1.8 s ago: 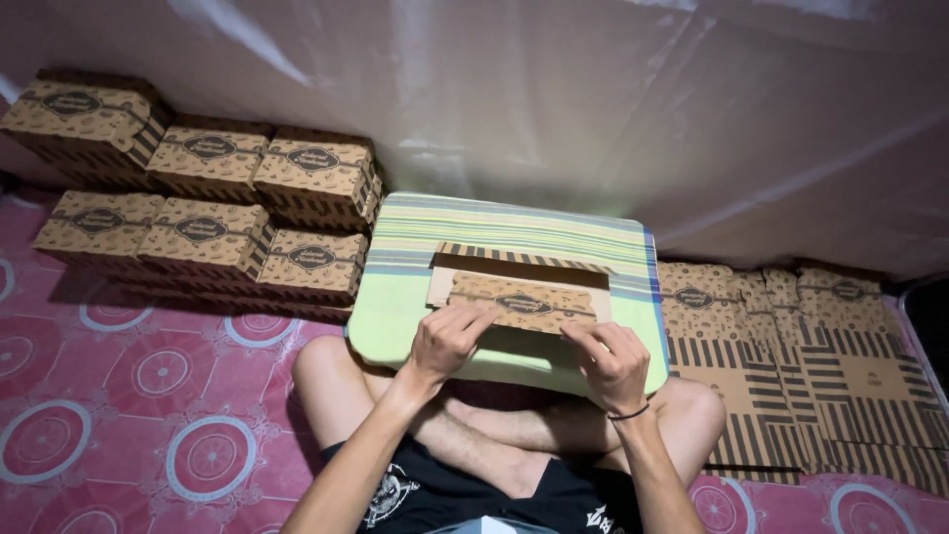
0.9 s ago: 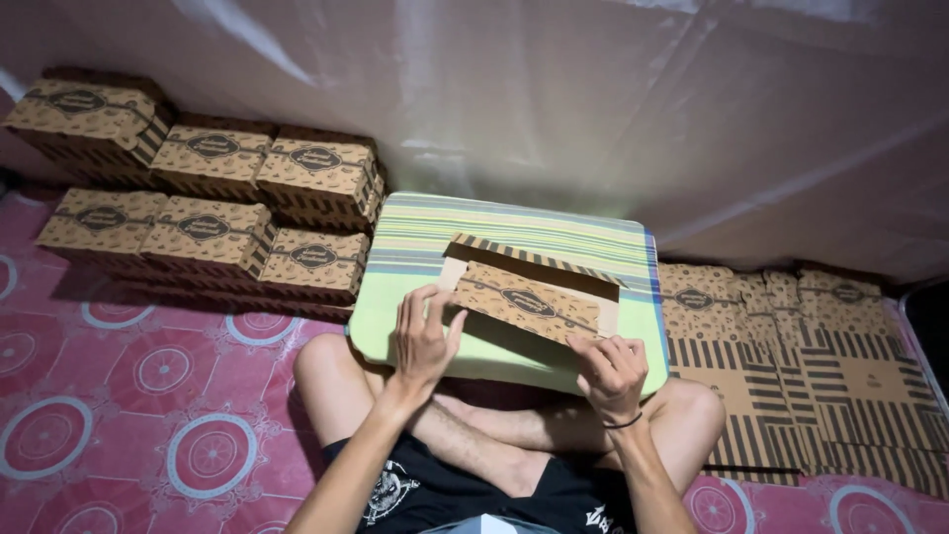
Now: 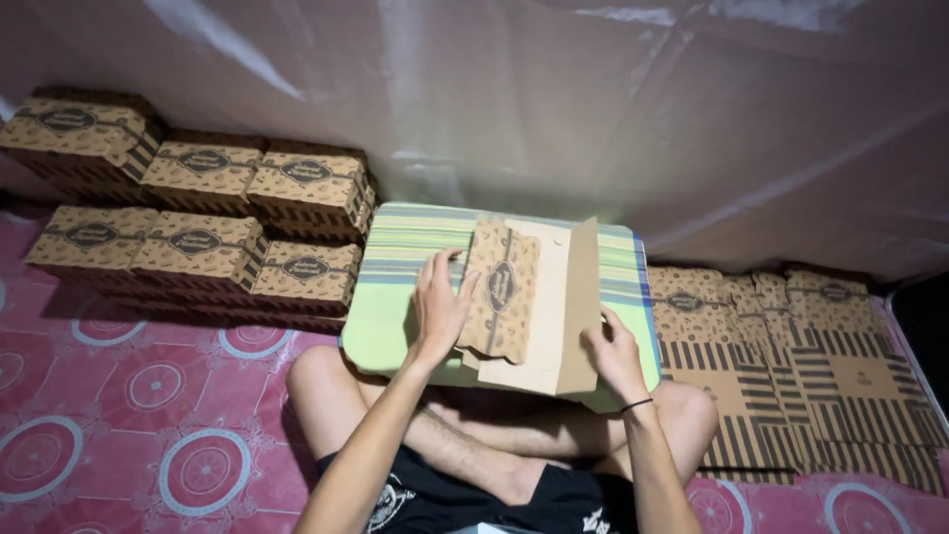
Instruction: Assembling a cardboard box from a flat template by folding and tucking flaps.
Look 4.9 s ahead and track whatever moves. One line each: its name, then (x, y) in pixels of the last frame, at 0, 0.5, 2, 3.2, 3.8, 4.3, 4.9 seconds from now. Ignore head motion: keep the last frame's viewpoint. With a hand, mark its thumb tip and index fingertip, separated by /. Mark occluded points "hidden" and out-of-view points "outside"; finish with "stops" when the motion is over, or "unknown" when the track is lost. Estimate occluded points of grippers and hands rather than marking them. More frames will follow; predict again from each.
printed brown cardboard box template: (531, 304) (565, 308) (517, 313) (502, 289) (500, 304) (497, 300) (494, 292)
left hand: (477, 272)/(462, 250) (493, 287)/(501, 279) (455, 323)/(469, 311) (482, 272)/(485, 253) (494, 284)/(489, 270) (508, 349)/(495, 288) (520, 320)/(517, 323)
right hand: (585, 333)/(589, 307) (601, 363)/(630, 333) (565, 366)/(564, 360) (518, 327)/(527, 291) (536, 284)/(537, 273) (510, 327)/(514, 289) (549, 322)/(524, 319)

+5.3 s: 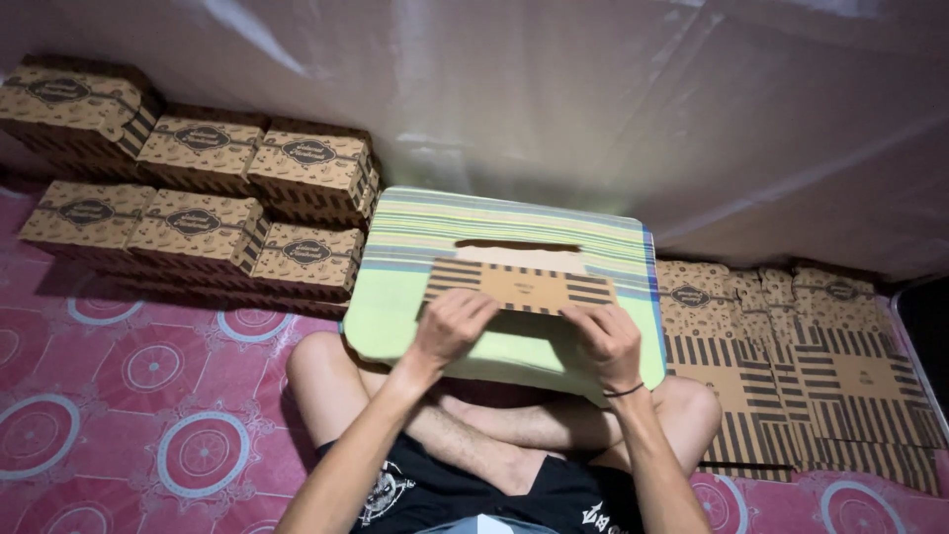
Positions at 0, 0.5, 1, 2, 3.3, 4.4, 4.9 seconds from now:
printed brown cardboard box template: (517, 282) (532, 282) (517, 287) (514, 288) (508, 264) (524, 276) (542, 286)
left hand: (494, 303)/(495, 305) (456, 295)/(462, 300) (504, 309)/(501, 310) (474, 294)/(464, 269) (404, 291)/(384, 276) (439, 308)/(413, 270) (453, 319)/(452, 295)
right hand: (584, 313)/(565, 313) (605, 318)/(587, 318) (581, 330)/(567, 323) (559, 305)/(588, 271) (638, 319)/(631, 304) (536, 375)/(525, 362) (507, 383)/(504, 358)

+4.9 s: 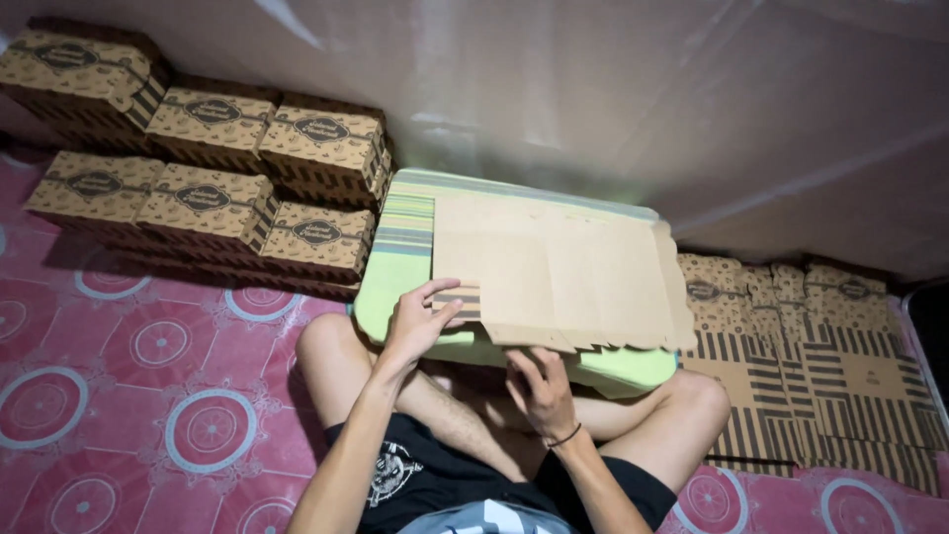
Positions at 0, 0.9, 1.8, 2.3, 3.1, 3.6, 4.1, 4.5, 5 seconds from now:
left hand: (460, 309)/(459, 285) (470, 305)/(479, 314) (447, 303)/(451, 314) (499, 321)/(500, 313) (457, 298)/(469, 308) (528, 315)/(529, 319) (527, 310)/(528, 319) (483, 304)/(488, 315) (519, 307)/(524, 315)
right hand: (513, 375)/(510, 350) (535, 316)/(506, 308) (540, 313)/(512, 306) (533, 315)/(509, 309) (562, 319)/(544, 311) (556, 319)/(536, 314) stops

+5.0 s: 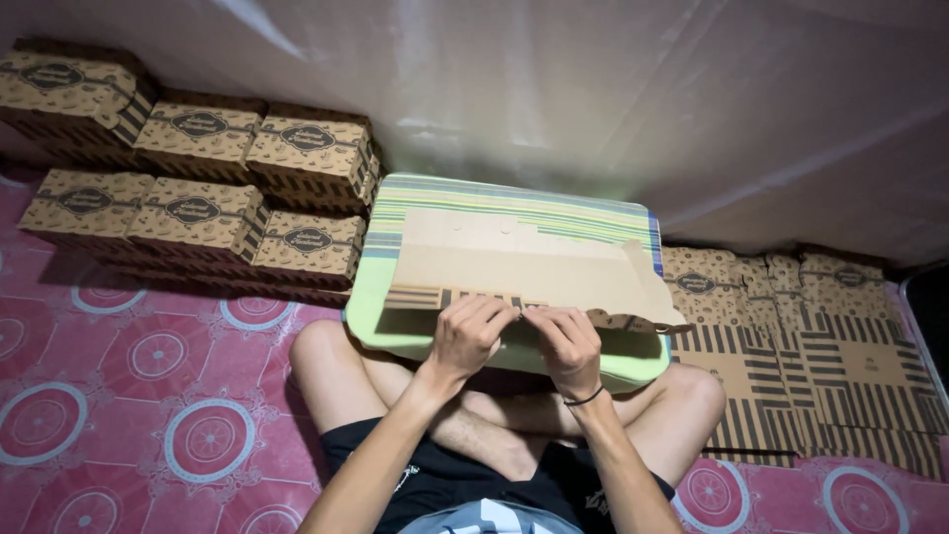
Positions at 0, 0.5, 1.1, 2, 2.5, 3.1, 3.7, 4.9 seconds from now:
printed brown cardboard box template: (525, 271) (515, 272) (494, 273) (485, 272) (484, 271) (485, 273) (480, 275) (476, 272)
left hand: (508, 307)/(513, 315) (488, 310)/(498, 313) (519, 314)/(530, 313) (499, 309)/(513, 314) (502, 309)/(518, 315) (508, 309)/(518, 316) (550, 317)/(559, 322) (526, 319)/(541, 322)
right hand: (542, 312)/(522, 311) (582, 321)/(562, 312) (580, 326)/(562, 316) (626, 316)/(610, 320) (629, 321)/(614, 325) (604, 315)/(587, 312) (601, 326)/(585, 324) (615, 318)/(598, 319)

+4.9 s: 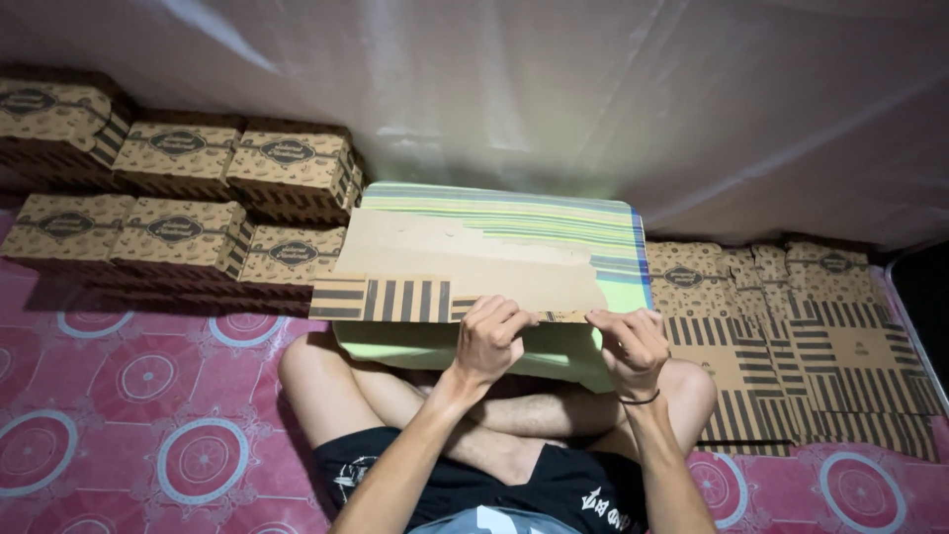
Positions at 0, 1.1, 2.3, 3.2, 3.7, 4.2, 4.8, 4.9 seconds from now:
printed brown cardboard box template: (464, 276) (483, 279) (513, 279) (539, 273) (543, 275) (535, 281) (502, 277) (497, 277)
left hand: (515, 320)/(531, 323) (525, 307)/(533, 308) (506, 306)/(515, 316) (433, 296)/(449, 300) (418, 299)/(426, 309) (444, 310)/(454, 320) (458, 310)/(472, 312) (452, 310)/(466, 312)
right hand: (603, 316)/(586, 317) (607, 325)/(591, 317) (551, 312)/(530, 313) (564, 304)/(538, 303) (559, 301)/(538, 307) (540, 311)/(525, 319) (540, 318)/(524, 311) (557, 314)/(540, 309)

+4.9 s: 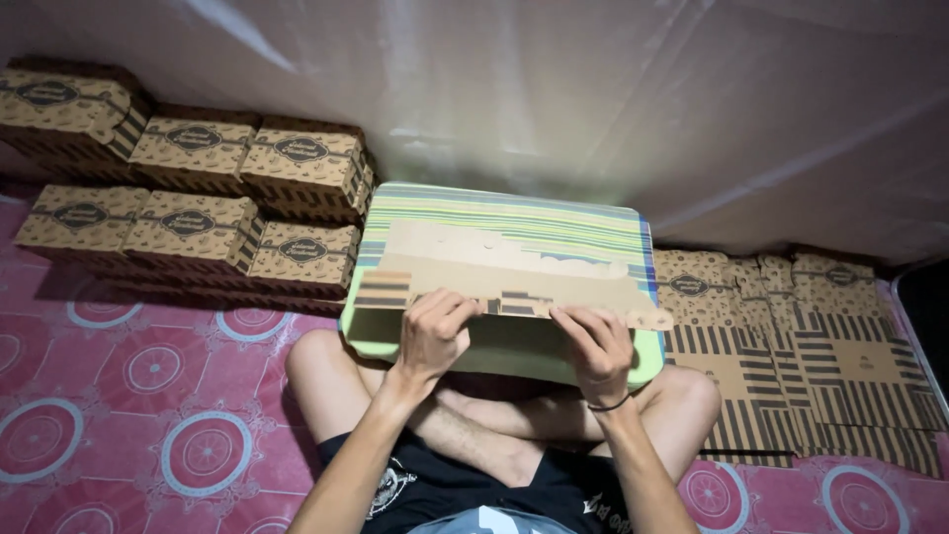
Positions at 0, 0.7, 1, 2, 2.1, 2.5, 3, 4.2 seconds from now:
printed brown cardboard box template: (507, 279) (488, 275) (485, 278) (614, 327) (610, 331) (565, 302) (517, 290) (543, 298)
left hand: (461, 311)/(476, 313) (495, 305)/(515, 306) (548, 328)/(552, 318) (564, 329)/(561, 355) (554, 329)/(547, 353) (416, 290)/(416, 295) (424, 314)/(396, 311) (430, 301)/(418, 294)
right hand: (567, 317)/(550, 311) (620, 324)/(603, 319) (605, 365)/(596, 333) (639, 349)/(680, 330) (646, 347)/(680, 331) (592, 335)/(655, 328) (588, 311)/(577, 309) (542, 321)/(533, 316)

